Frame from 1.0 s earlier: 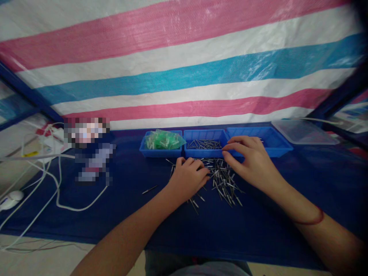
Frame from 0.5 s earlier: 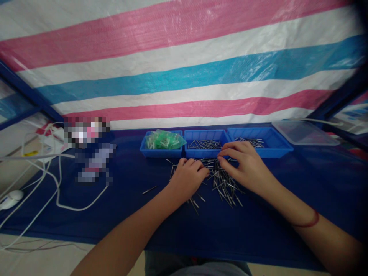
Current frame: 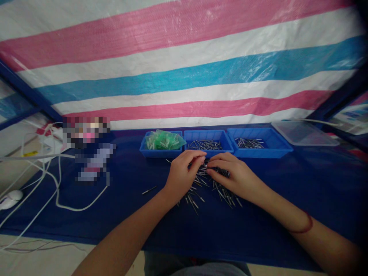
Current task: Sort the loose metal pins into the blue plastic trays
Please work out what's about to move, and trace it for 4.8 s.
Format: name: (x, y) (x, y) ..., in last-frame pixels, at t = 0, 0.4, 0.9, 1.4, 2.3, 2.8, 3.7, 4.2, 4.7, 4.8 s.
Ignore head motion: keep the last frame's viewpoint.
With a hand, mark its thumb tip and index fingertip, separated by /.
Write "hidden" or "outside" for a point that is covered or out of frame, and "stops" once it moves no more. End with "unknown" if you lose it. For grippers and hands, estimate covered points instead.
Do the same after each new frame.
thin metal pin: (205, 159) (209, 162) (210, 159) (219, 153) hidden hidden hidden hidden hidden hidden
thin metal pin: hidden hidden hidden hidden hidden (209, 163) (209, 162) (210, 160) (254, 130) hidden
left hand: (203, 159)/(207, 157) (208, 162)/(208, 159) (207, 162)/(209, 161) (211, 169)/(212, 164) (209, 175)/(207, 173) (204, 168)/(205, 167) (208, 163)/(208, 163) (207, 163)/(208, 164) (212, 173)/(214, 174) (215, 174)/(219, 175)
right hand: (210, 172)/(207, 170) (211, 168)/(208, 169) (214, 164)/(210, 162) (228, 150)/(227, 151) (228, 154)/(223, 149) (213, 168)/(210, 164) (211, 167)/(206, 167) (215, 162)/(213, 162) (260, 132)/(256, 135) (260, 132)/(258, 135)

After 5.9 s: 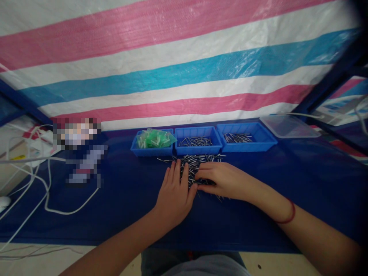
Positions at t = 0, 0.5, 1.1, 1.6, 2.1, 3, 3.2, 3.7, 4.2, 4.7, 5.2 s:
pile of loose metal pins: (196, 170) (204, 172) (190, 171) stops
thin metal pin: hidden hidden (197, 162) (194, 163) (197, 153) hidden hidden hidden hidden hidden hidden
thin metal pin: hidden hidden hidden hidden hidden hidden hidden (193, 162) (193, 164) (192, 163) (199, 150)
left hand: (195, 186)/(188, 165) (201, 177)/(201, 160) (199, 171)/(201, 167) (197, 168)/(198, 167) (194, 165)/(192, 160) (159, 164)/(162, 162) (160, 164)/(161, 166) (194, 168)/(195, 168) (194, 168)/(194, 166) (194, 168)/(192, 168) (191, 163)/(190, 156)
right hand: (199, 186)/(198, 184) (206, 175)/(204, 177) (198, 161)/(198, 163) (197, 163)/(195, 164) (207, 155)/(206, 159) (212, 150)/(211, 154) (204, 159)/(203, 164) (196, 164)/(194, 165) (195, 163)/(196, 165) (195, 166)/(193, 165) (208, 153)/(205, 155)

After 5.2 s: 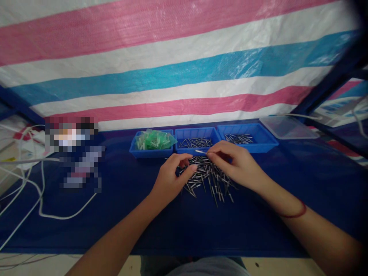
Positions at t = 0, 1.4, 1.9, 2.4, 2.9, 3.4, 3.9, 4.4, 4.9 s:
thin metal pin: hidden hidden (194, 166) (192, 169) (195, 167) (202, 150) hidden hidden hidden
left hand: (194, 166)/(193, 159) (177, 170)/(176, 170) (193, 169)/(193, 172) (197, 173)/(197, 175) (196, 172)/(195, 170) (194, 172)/(193, 164) (192, 177)/(193, 176) (194, 179)/(194, 177) (192, 178)/(190, 176)
right hand: (212, 155)/(209, 158) (202, 165)/(200, 167) (197, 169)/(196, 171) (196, 171)/(196, 172) (198, 167)/(197, 168) (211, 155)/(207, 156) (230, 139)/(232, 136) (201, 165)/(199, 164) (198, 170)/(197, 170)

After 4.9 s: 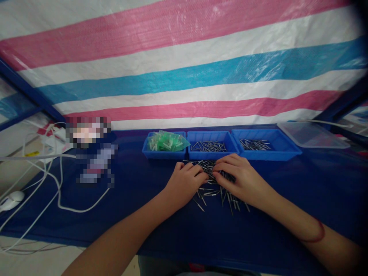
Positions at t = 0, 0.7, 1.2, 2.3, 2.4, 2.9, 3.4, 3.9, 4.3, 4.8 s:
thin metal pin: hidden (210, 170) (211, 169) (222, 159) (236, 145) hidden hidden hidden hidden hidden
thin metal pin: hidden hidden hidden hidden hidden (208, 189) (210, 183) (217, 170) (211, 170) (212, 168)
left hand: (207, 182)/(205, 180) (209, 173)/(210, 171) (210, 171)/(209, 170) (212, 179)/(211, 173) (213, 188)/(212, 180) (198, 208)/(201, 199) (208, 185)/(208, 187) (210, 171)/(209, 170) (210, 169)/(209, 168) (210, 170)/(209, 167)
right hand: (215, 174)/(213, 174) (215, 173)/(212, 172) (215, 173)/(212, 176) (230, 158)/(230, 160) (246, 146)/(244, 148) (254, 141)/(255, 132) (224, 176)/(216, 169) (217, 174)/(212, 173) (213, 174)/(207, 174) (215, 173)/(208, 170)

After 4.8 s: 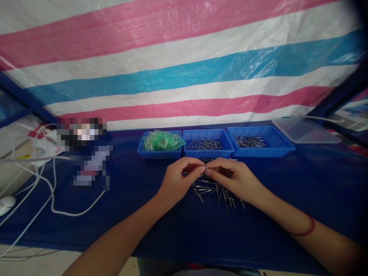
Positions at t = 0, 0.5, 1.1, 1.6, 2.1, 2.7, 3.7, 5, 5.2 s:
thin metal pin: hidden hidden hidden hidden (200, 162) (207, 169) hidden hidden hidden
left hand: (204, 169)/(203, 166) (203, 169)/(204, 168) (192, 172)/(194, 170) (191, 175)/(194, 173) (201, 167)/(202, 166) (206, 171)/(210, 169) (187, 182)/(184, 177) (202, 172)/(206, 169) (203, 170)/(204, 167)
right hand: (208, 172)/(202, 169) (215, 164)/(214, 166) (275, 128)/(273, 130) (223, 159)/(220, 160) (206, 176)/(202, 174) (206, 174)/(204, 175) (267, 130)/(266, 126) (209, 179)/(204, 177) (207, 179)/(204, 179)

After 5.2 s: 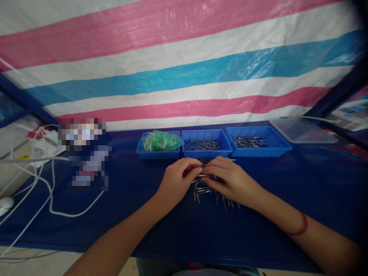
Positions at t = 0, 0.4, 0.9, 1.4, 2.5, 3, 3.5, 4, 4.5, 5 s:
thin metal pin: hidden hidden hidden hidden hidden (203, 171) (204, 170) (204, 168) (227, 142) hidden
left hand: (201, 170)/(202, 167) (203, 167)/(200, 162) (202, 168)/(202, 166) (200, 168)/(201, 166) (194, 180)/(193, 180) (205, 176)/(204, 176) (208, 176)/(204, 173) (204, 173)/(205, 172) (204, 176)/(204, 171) (195, 184)/(193, 181)
right hand: (205, 179)/(202, 179) (208, 171)/(204, 175) (207, 171)/(202, 172) (210, 169)/(207, 167) (233, 148)/(233, 145) (208, 172)/(205, 172) (208, 171)/(208, 173) (211, 170)/(209, 170) (233, 149)/(231, 151) (239, 143)/(240, 142)

